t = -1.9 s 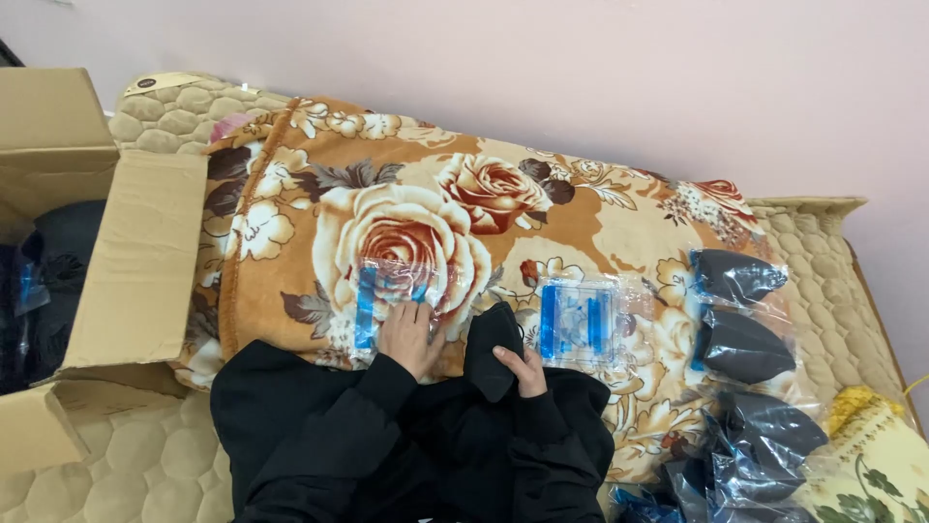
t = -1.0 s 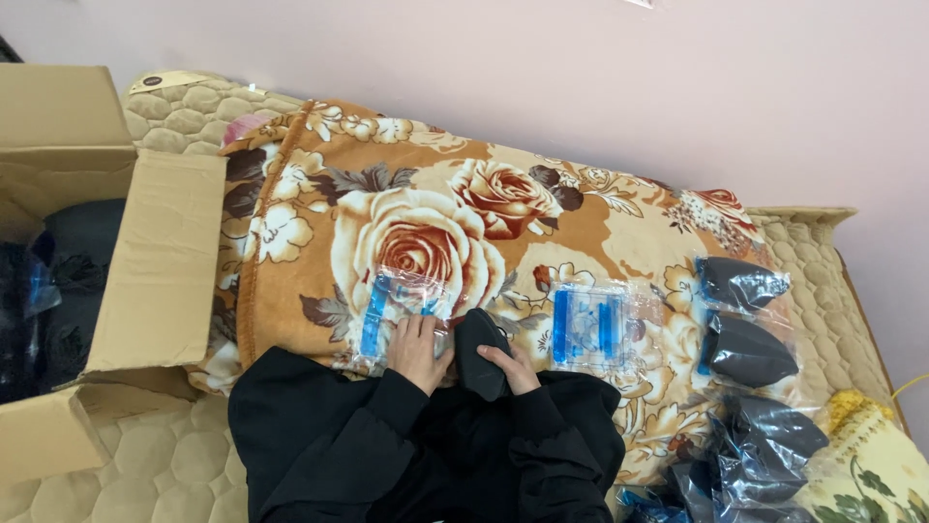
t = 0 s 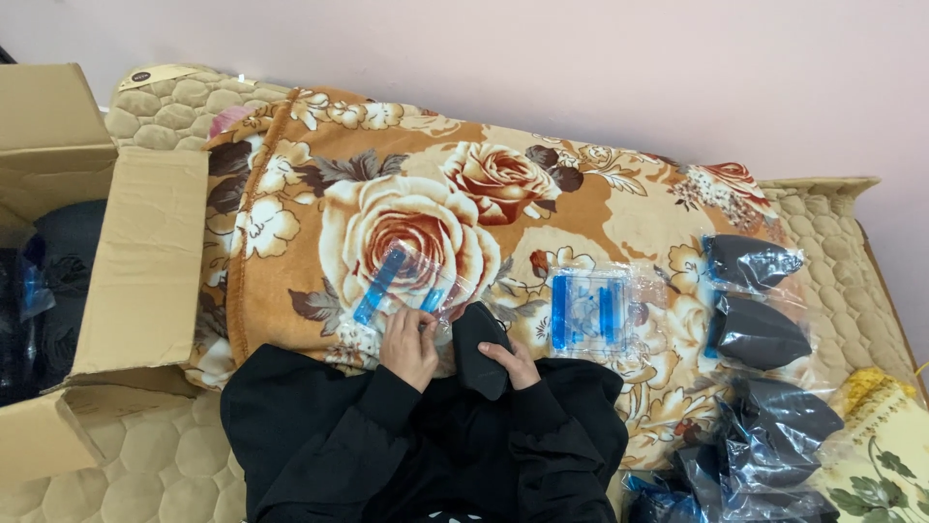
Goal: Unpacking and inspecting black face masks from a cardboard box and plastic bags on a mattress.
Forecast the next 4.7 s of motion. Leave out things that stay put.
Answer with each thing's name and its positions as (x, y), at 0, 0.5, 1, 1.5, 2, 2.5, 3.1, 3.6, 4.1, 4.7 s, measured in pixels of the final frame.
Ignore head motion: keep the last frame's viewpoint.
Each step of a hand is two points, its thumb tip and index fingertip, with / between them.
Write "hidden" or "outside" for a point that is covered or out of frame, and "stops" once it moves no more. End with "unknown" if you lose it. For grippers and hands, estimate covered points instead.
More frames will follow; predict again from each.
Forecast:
folded bundle of black face masks: (480, 349) (477, 351) (475, 340) (468, 348) (461, 324) (435, 313) (437, 319) (449, 313) (469, 319) (738, 474)
clear plastic bag with blue print: (402, 295) (422, 300) (440, 305) (434, 310) (444, 318) (442, 319) (442, 322) (450, 318) (472, 319) (749, 479)
left hand: (432, 324)/(431, 326) (454, 338)/(451, 344) (465, 352)/(461, 356) (439, 329)/(392, 289) (452, 334)/(438, 312) (429, 329)/(444, 319) (435, 337)/(447, 334) (449, 337)/(476, 356) (484, 387)/(477, 391) (479, 378)/(479, 380)
right hand: (484, 347)/(484, 340) (474, 344)/(476, 341) (476, 340)/(479, 323) (477, 345)/(472, 334) (470, 341)/(496, 320) (464, 366)/(502, 324) (434, 351)/(467, 311) (443, 338)/(476, 304) (482, 334)/(494, 310) (774, 497)/(801, 487)

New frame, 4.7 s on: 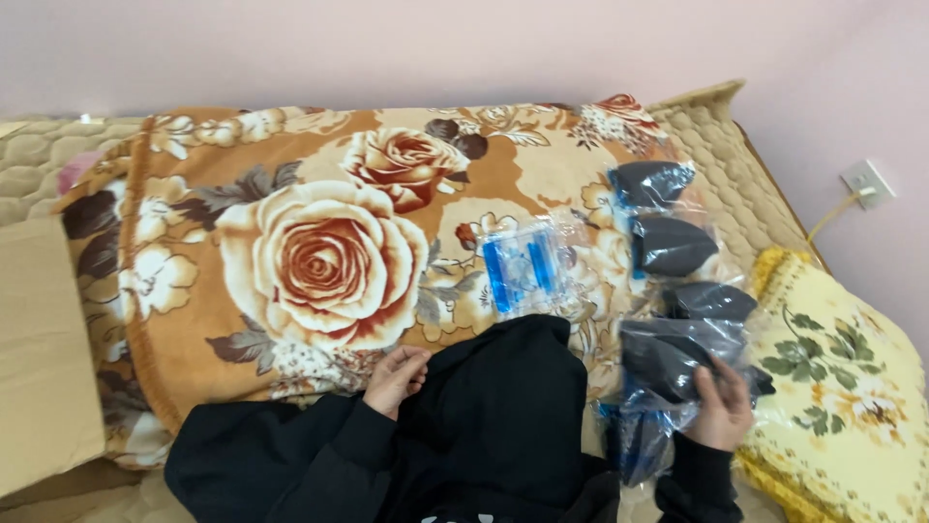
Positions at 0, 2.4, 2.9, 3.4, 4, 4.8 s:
left hand: (425, 355)/(426, 357) (422, 357)/(423, 355) (416, 361)/(417, 356) (294, 409)/(293, 395) outside outside

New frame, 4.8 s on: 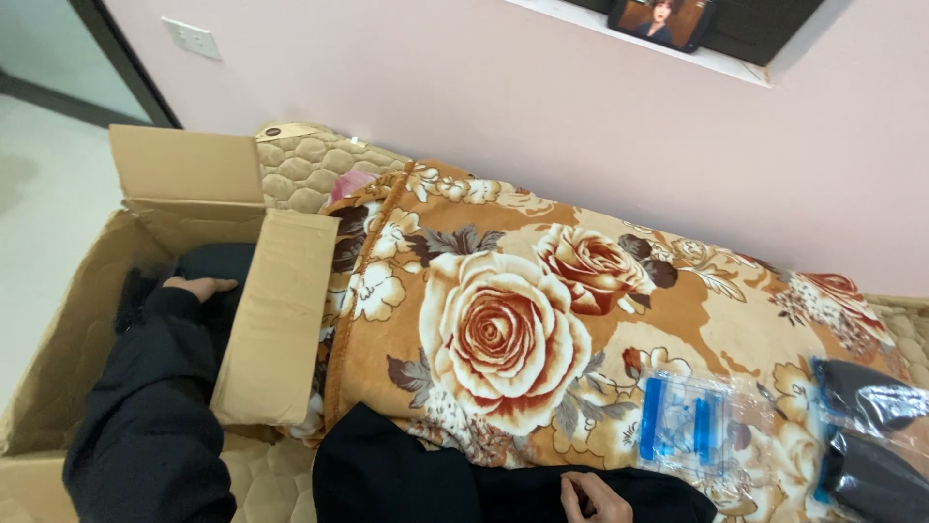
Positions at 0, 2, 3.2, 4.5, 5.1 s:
thick stack of black face masks: hidden (498, 372) (518, 392) (500, 392) (465, 366)
black face mask: hidden hidden hidden (527, 397) (547, 378)
left hand: (233, 285)/(192, 291) (480, 389)/(480, 354) (536, 411)/(521, 395) (525, 412)/(500, 380) (479, 384)/(471, 371)
right hand: (567, 487)/(566, 483) (565, 457)/(578, 431) (551, 401)/(551, 383) (541, 414)/(547, 411) (569, 384)/(570, 386)

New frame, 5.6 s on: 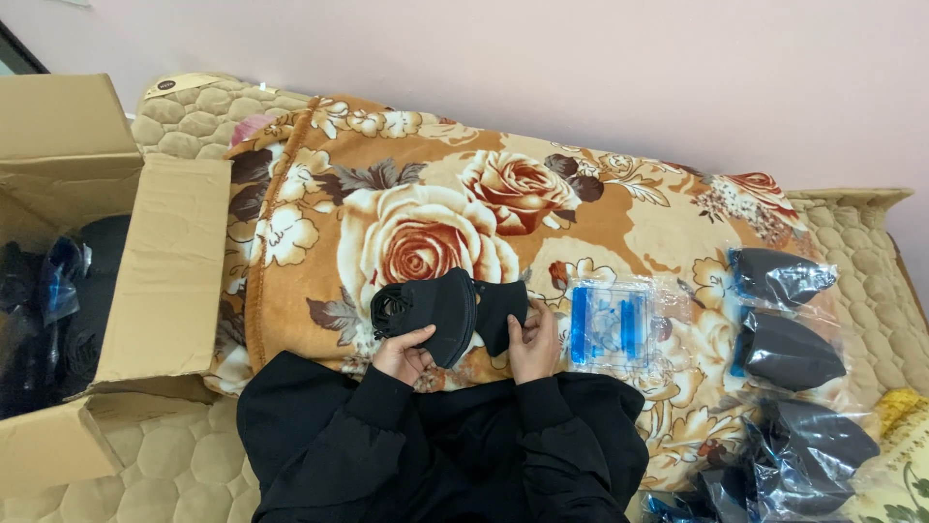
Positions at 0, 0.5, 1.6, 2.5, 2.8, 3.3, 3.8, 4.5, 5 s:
black face mask: hidden hidden hidden hidden hidden (449, 314) (497, 313) stops
left hand: (431, 331)/(431, 316) (445, 333)/(436, 317) (452, 335)/(431, 327) (452, 334)/(440, 330) (449, 327)/(436, 328) (452, 335)/(430, 317) (426, 328)/(425, 318) (434, 331)/(426, 315) (439, 332)/(425, 314)
right hand: (513, 317)/(533, 301) (512, 314)/(532, 300) (459, 333)/(478, 307) (456, 331)/(475, 304) (455, 331)/(471, 307) (453, 333)/(456, 327) (513, 320)/(513, 318) (509, 317)/(518, 313) (505, 317)/(512, 323)

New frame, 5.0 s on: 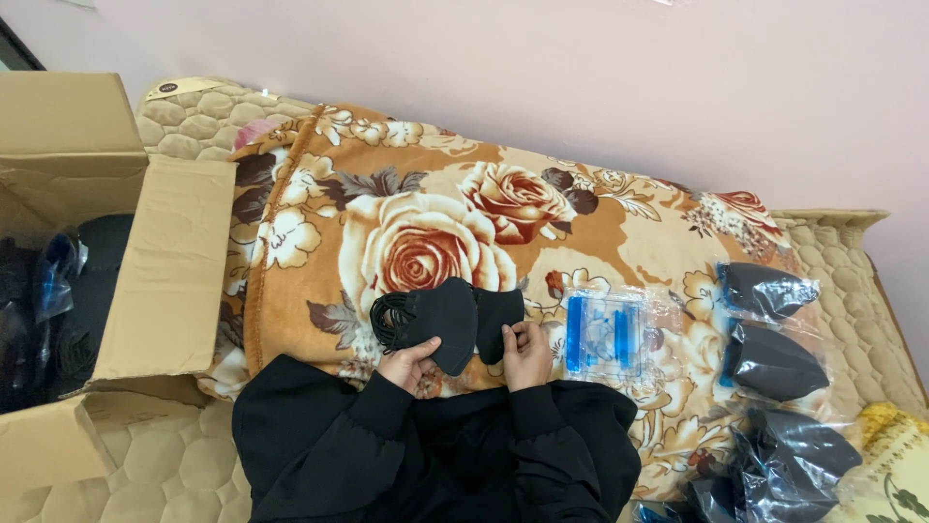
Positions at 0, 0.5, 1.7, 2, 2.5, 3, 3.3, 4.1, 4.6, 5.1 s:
thick stack of black face masks: (428, 321) (431, 320) (424, 322) (424, 323) (410, 313) (411, 313) (415, 315) (418, 316) (420, 321) (422, 329)
black face mask: hidden hidden (458, 312) (458, 312) (497, 312) stops
left hand: (442, 341)/(427, 323) (447, 340)/(426, 323) (447, 344)/(432, 330) (447, 348)/(434, 333) (426, 330)/(422, 317) (426, 332)/(424, 323) (432, 332)/(428, 326) (432, 331)/(430, 323) (442, 340)/(421, 325) (445, 349)/(420, 332)
right hand: (507, 328)/(514, 333) (512, 327)/(514, 337) (457, 346)/(453, 336) (465, 345)/(457, 334) (515, 328)/(515, 326) (510, 327)/(516, 324) (511, 328)/(527, 314) (511, 329)/(522, 305) (514, 332)/(510, 314) (463, 344)/(474, 320)

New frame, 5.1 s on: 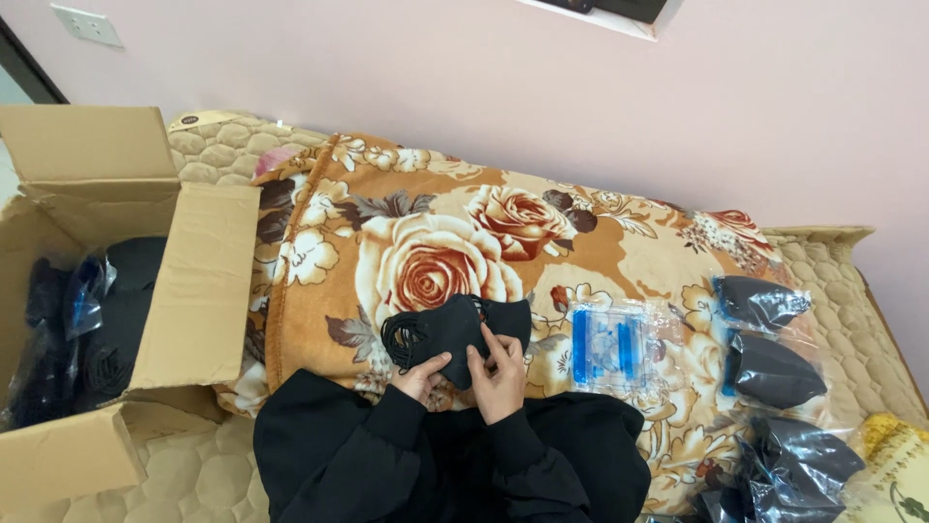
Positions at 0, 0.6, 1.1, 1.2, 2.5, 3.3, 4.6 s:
black face mask: hidden (464, 323) (467, 323) (467, 322) (507, 323) (508, 323) (509, 314)
right hand: (475, 348)/(485, 326) (469, 350)/(475, 341) (479, 347)/(484, 339) (478, 351)/(483, 341) (524, 337)/(535, 330) (520, 338)/(537, 320) (475, 353)/(487, 326)

